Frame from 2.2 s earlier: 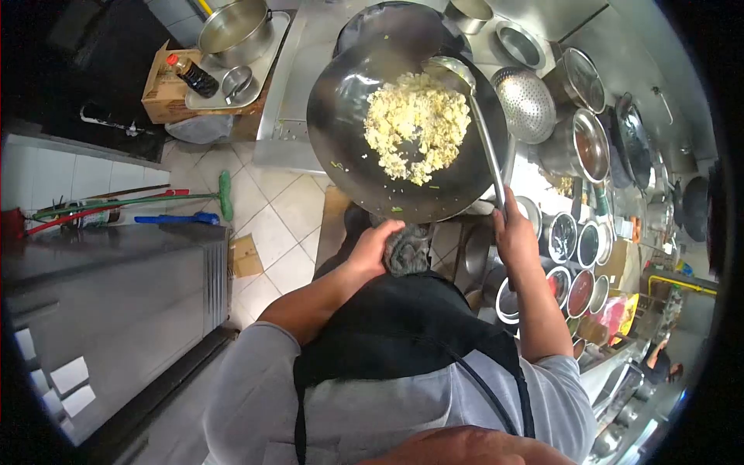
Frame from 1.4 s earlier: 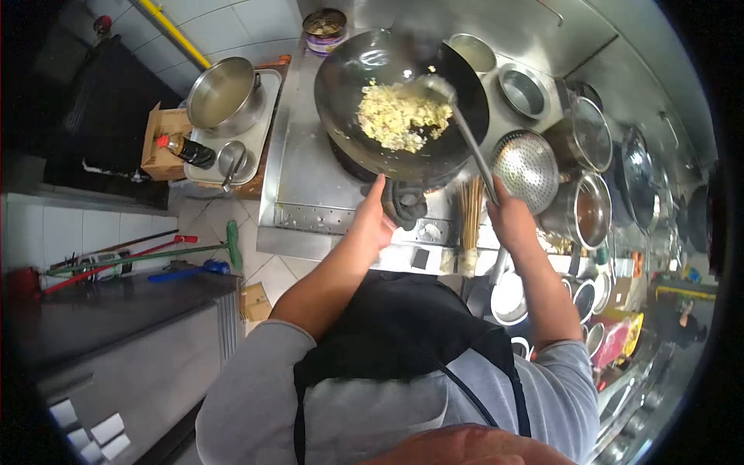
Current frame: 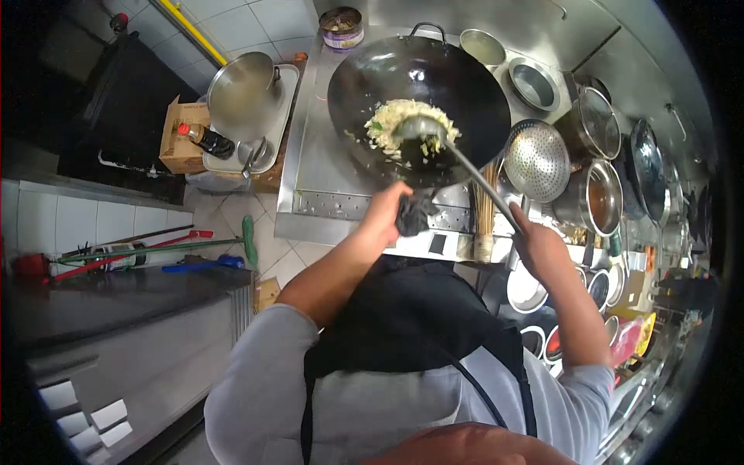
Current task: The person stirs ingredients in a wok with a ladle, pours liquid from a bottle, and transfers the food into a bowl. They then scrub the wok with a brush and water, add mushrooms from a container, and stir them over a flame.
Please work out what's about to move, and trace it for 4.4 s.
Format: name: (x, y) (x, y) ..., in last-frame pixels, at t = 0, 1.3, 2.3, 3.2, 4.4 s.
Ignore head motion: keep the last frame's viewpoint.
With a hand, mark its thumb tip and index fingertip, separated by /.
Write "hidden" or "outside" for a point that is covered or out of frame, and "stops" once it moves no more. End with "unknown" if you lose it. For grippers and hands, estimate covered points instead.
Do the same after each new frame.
black wok: (418, 112) (423, 93) (421, 119) (432, 97) (433, 98)
long metal ladle with wooden handle: (465, 165) (442, 111) (472, 181) (437, 151) (441, 157)
dark gray cloth: (415, 214) (420, 183) (416, 228) (413, 190) (419, 191)
left hand: (408, 196)/(418, 201) (412, 154)/(418, 162) (412, 193)/(420, 196) (409, 158)/(414, 166) (412, 156)/(421, 165)
right hand: (519, 242)/(516, 206) (484, 158)/(483, 132) (534, 250)/(524, 212) (459, 284)/(449, 288) (470, 213)/(451, 211)

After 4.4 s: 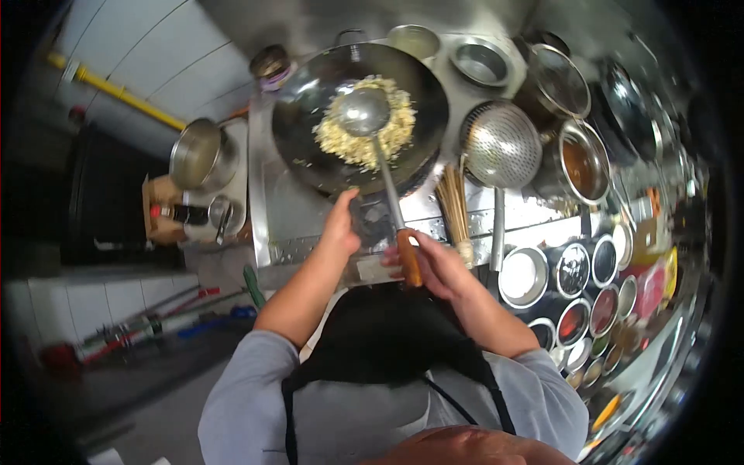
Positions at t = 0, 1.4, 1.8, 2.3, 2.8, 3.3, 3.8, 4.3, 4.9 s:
black wok: (360, 121) (351, 129) (351, 126) (350, 143) (350, 175) (347, 155) (347, 124) stops
long metal ladle with wooden handle: (385, 180) (437, 136) (413, 131) (422, 166) (421, 166) (410, 165) (400, 131) (395, 130) (397, 136)
dark gray cloth: (372, 221) (385, 217) (379, 214) (382, 231) (384, 291) (383, 269) (372, 220) (373, 215) (376, 212)
left hand: (355, 189)/(368, 194) (364, 193)/(370, 192) (360, 189)/(367, 189) (364, 212)/(370, 212) (361, 253)/(369, 250) (361, 242)/(369, 241) (356, 194)/(365, 199) (350, 189)/(365, 194) (357, 189)/(368, 191)
right hand: (421, 236)/(404, 237) (485, 220)/(476, 175) (448, 210)/(447, 171) (525, 245)/(491, 205) (502, 250)/(482, 212) (476, 248)/(462, 211) (438, 180)/(433, 165) (438, 184)/(432, 164) (460, 191)/(449, 159)

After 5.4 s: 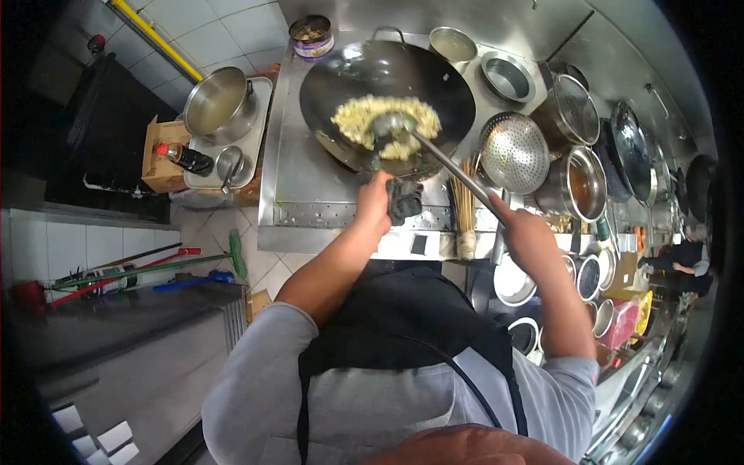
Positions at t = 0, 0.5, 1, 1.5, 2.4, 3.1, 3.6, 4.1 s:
black wok: (387, 110) (394, 122) (393, 102) (394, 96) (388, 120) (390, 125) (389, 106) (393, 99)
long metal ladle with wooden handle: (442, 160) (460, 180) (469, 99) (429, 119) (469, 177) (463, 185) (462, 106) (427, 117)
dark gray cloth: (405, 200) (401, 228) (398, 193) (384, 208) (399, 230) (400, 226) (394, 198) (399, 190)
left hand: (389, 181)/(398, 188) (387, 194)/(399, 199) (387, 172)/(396, 178) (372, 172)/(388, 183) (387, 194)/(398, 194) (387, 193)/(398, 197) (381, 176)/(392, 180) (382, 162)/(395, 169)
right hand: (515, 236)/(500, 196) (533, 254)/(523, 214) (504, 182)/(492, 162) (472, 174)/(467, 161) (558, 252)/(540, 210) (539, 257)/(530, 215) (503, 184)/(486, 175) (464, 167)/(455, 164)

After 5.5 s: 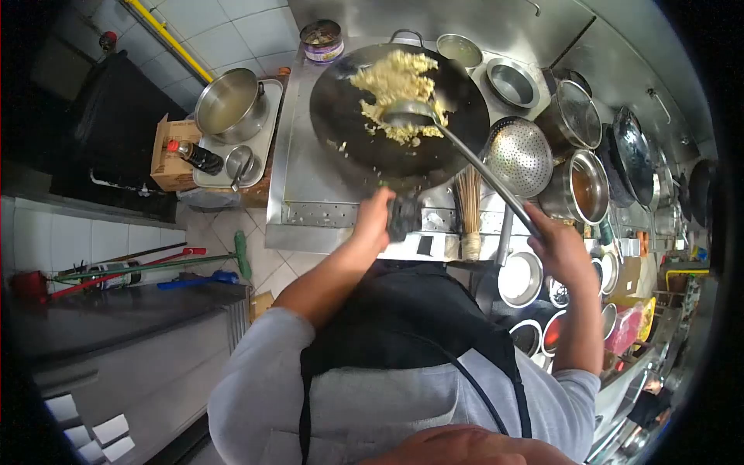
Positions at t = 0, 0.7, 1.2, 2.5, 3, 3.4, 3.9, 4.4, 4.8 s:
black wok: (400, 120) (395, 116) (407, 138) (397, 375) (395, 386) (404, 383) (411, 359) (388, 374) (389, 372)
long metal ladle with wooden handle: (463, 151) (475, 139) (460, 192) outside outside outside outside (354, 419) (341, 457)
dark gray cloth: (403, 217) (400, 203) (387, 235) (268, 326) (257, 340) (261, 364) (285, 346) (296, 357) (275, 340)
left hand: (390, 198)/(401, 205) (385, 175)/(395, 182) (385, 221)/(383, 219) (290, 321)/(295, 327) (282, 332)/(285, 336) (284, 358)/(287, 360) (313, 338)/(313, 341) (317, 349)/(316, 362) (295, 331)/(293, 335)
right hand: (534, 245)/(529, 204) (495, 242)/(506, 210) (494, 255)/(480, 232) outside outside outside outside (258, 421)/(266, 426) (239, 448)/(257, 453)

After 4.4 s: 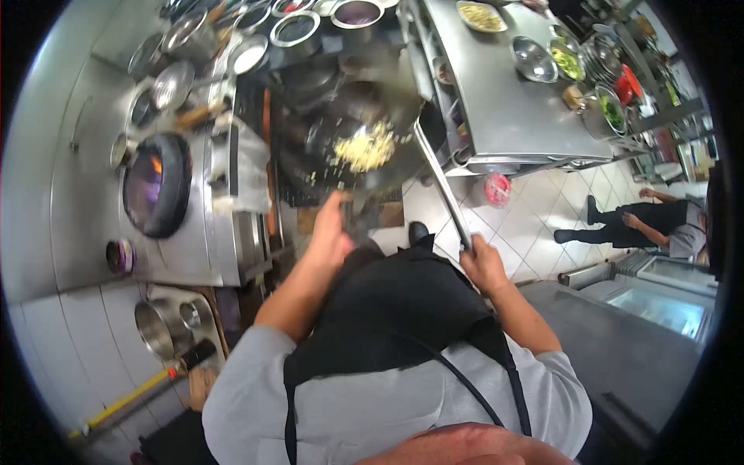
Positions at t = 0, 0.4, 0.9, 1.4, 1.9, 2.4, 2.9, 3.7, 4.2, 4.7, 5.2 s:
black wok: (349, 139) (362, 139) (350, 129) (345, 163) (316, 154) (334, 184) (323, 161) (327, 156) (325, 150) (320, 149) (339, 155)
long metal ladle with wooden handle: (432, 163) (469, 163) (391, 160) (426, 161) (355, 178) (533, 51) (533, 44) (532, 39) (525, 44) (528, 45) (462, 58)
dark gray cloth: (362, 217) (365, 244) (347, 224) (341, 251) (320, 241) (347, 259) (368, 249) (370, 239) (366, 234) (366, 235) (406, 232)
left hand: (345, 200)/(363, 200) (349, 225)/(357, 228) (348, 214)/(345, 215) (338, 242)/(341, 248) (312, 231)/(311, 235) (335, 244)/(341, 246) (347, 230)/(352, 228) (349, 218)/(355, 218) (347, 214)/(352, 213) (344, 215)/(350, 213) (378, 228)/(383, 221)
right hand: (463, 256)/(470, 248) (495, 270)/(499, 252) (425, 198)/(417, 189) (471, 212)/(459, 188) (405, 219)/(392, 202) (541, 97)/(542, 83) (540, 83)/(542, 71) (539, 94)/(545, 74) (542, 100)/(545, 77) (552, 97)/(550, 73) (510, 123)/(501, 114)

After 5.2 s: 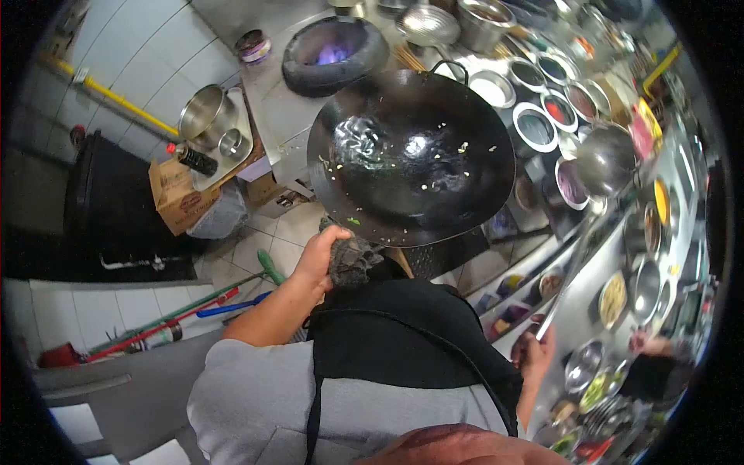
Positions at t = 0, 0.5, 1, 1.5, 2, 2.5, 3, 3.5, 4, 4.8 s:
black wok: (412, 158) (344, 48) (334, 51) stops
long metal ladle with wooden handle: (577, 242) outside outside outside outside outside outside outside outside (399, 22)
dark gray cloth: (353, 258) (368, 96) (366, 101) (365, 131) (363, 140) (360, 121) (346, 130) (340, 145) (355, 118) (351, 118)
left hand: (344, 225)/(356, 229) (347, 81)/(355, 85) (354, 82)/(363, 91) (357, 121)/(357, 127) (354, 130)/(355, 137) (355, 120)/(354, 120) (347, 129)/(345, 129) (333, 141)/(332, 142) (337, 114)/(342, 118) (342, 111)/(347, 110)
right hand: (528, 330)/(534, 316) (422, 49)/(411, 43) (378, 10)/(378, 6) (398, 1)/(396, 3) (428, 8)/(430, 10) outside (448, 9)/outside (426, 10)/(428, 9) outside (454, 36)/(445, 40)

